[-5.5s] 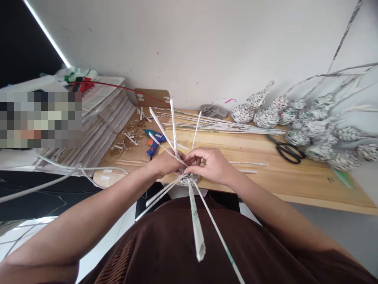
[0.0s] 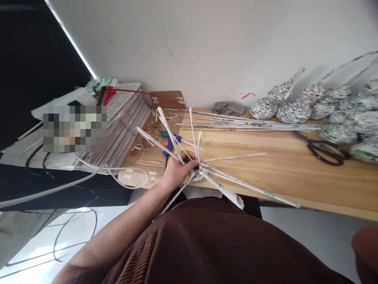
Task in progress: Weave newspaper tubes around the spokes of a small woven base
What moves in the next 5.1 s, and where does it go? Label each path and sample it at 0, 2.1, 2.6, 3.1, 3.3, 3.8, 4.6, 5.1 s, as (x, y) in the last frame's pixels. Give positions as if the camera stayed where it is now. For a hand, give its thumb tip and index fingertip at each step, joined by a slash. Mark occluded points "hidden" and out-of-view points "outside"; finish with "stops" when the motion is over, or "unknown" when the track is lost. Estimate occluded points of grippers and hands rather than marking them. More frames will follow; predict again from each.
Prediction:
small woven newspaper base with long spokes: (197, 173) (200, 173) (200, 171) (199, 146) (199, 138) (191, 142) (223, 140) (211, 135)
left hand: (201, 161)/(197, 160) (203, 161)/(201, 159) (202, 163)/(200, 159) (198, 136)/(196, 135) (198, 126)/(197, 124) (195, 131)/(194, 127) (221, 131)/(222, 127) (215, 121)/(210, 123)

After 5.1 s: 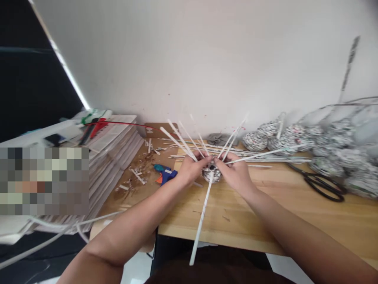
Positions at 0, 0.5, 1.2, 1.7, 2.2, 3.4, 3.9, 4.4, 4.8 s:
small woven newspaper base with long spokes: (211, 172) (209, 172) (217, 175) (217, 178) (214, 175) (213, 170) (214, 174) stops
left hand: (215, 157)/(210, 158) (210, 158)/(205, 160) (217, 164)/(214, 157) (220, 170)/(216, 164) (217, 166)/(213, 164) (213, 157)/(210, 160) (215, 163)/(212, 164) (216, 167)/(215, 165) (215, 166)/(215, 165)
right hand: (216, 159)/(217, 160) (211, 161)/(210, 162) (216, 164)/(217, 167) (216, 162)/(217, 166) (222, 170)/(215, 165) (223, 165)/(216, 165) (216, 166)/(216, 166) (218, 164)/(219, 167) (217, 166)/(217, 169)

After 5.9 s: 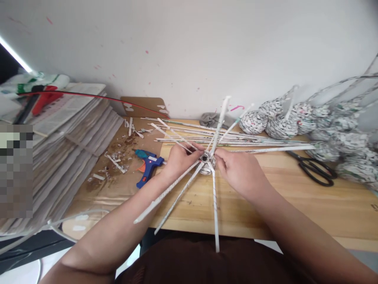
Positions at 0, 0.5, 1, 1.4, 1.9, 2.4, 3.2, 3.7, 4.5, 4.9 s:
small woven newspaper base with long spokes: (206, 163) (204, 164) (207, 169) (207, 172) (208, 173) (208, 174) (209, 175) (208, 174) (209, 171) (211, 176)
left hand: (204, 151)/(204, 150) (209, 151)/(203, 149) (213, 160)/(207, 155) (210, 162)/(207, 161) (213, 166)/(207, 161) (213, 167)/(206, 160) (213, 163)/(206, 164) (212, 162)/(205, 164) (214, 157)/(208, 157) (215, 162)/(214, 161)
right hand: (218, 157)/(214, 158) (221, 167)/(213, 168) (208, 155)/(210, 160) (208, 156)/(206, 159) (217, 159)/(211, 165) (218, 159)/(214, 165) (219, 163)/(212, 166) (211, 169)/(208, 164) (213, 151)/(214, 152) (212, 152)/(218, 155)

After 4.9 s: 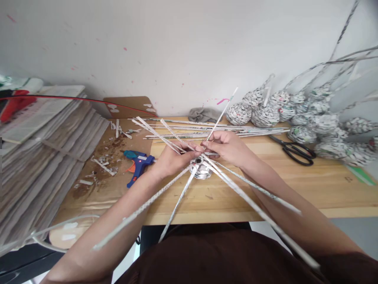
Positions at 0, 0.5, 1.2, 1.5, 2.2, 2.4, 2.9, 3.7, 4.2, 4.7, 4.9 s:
small woven newspaper base with long spokes: (201, 167) (201, 171) (196, 156) (195, 155) (201, 151) (203, 149) (197, 155) (197, 156) (198, 159) stops
left hand: (204, 154)/(204, 153) (204, 158)/(203, 157) (193, 140)/(188, 142) (191, 140)/(188, 141) (198, 157)/(198, 134) (194, 147)/(197, 133) (197, 141)/(192, 144) (196, 144)/(193, 142) (199, 148)/(194, 145) stops
right hand: (200, 144)/(206, 147) (197, 145)/(200, 152) (198, 146)/(197, 143) (196, 142)/(191, 143) (199, 138)/(202, 138) (201, 136)/(202, 139) (195, 142)/(194, 146) (196, 145)/(197, 144) (194, 143)/(199, 145) stops

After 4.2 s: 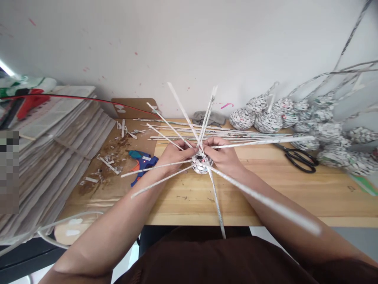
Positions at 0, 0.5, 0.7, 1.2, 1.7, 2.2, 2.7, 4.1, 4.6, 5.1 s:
left hand: (203, 151)/(197, 148) (205, 151)/(201, 150) (204, 151)/(198, 151) (206, 154)/(201, 148) (205, 160)/(202, 156) (197, 151)/(194, 150) (198, 149)/(192, 149) (202, 146)/(197, 146) (201, 147)/(201, 145) (196, 145)/(197, 143)
right hand: (198, 147)/(203, 148) (200, 146)/(204, 150) (198, 146)/(203, 148) (199, 147)/(203, 146) (202, 140)/(206, 143) (198, 147)/(196, 146) (199, 145)/(201, 147) stops

